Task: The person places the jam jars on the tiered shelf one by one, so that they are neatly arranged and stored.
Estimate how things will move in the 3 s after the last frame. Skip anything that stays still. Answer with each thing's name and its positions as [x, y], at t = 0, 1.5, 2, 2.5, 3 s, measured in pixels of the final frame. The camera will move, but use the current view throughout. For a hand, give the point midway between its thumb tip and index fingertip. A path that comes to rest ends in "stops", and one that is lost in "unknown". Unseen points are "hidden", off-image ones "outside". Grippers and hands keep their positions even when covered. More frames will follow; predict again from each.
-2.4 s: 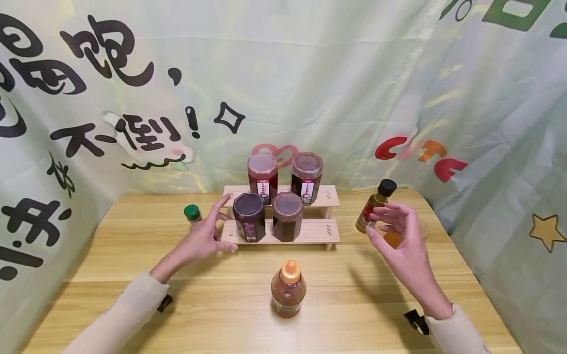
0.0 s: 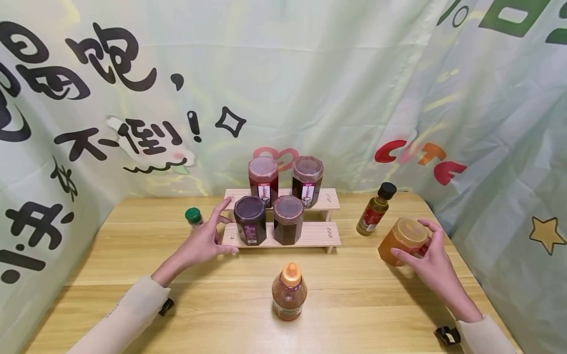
orange jam jar: [402, 243] [361, 236] [343, 232] [334, 226] [330, 220]
right hand: [414, 236] [372, 233] [352, 229] [342, 223] [339, 219]

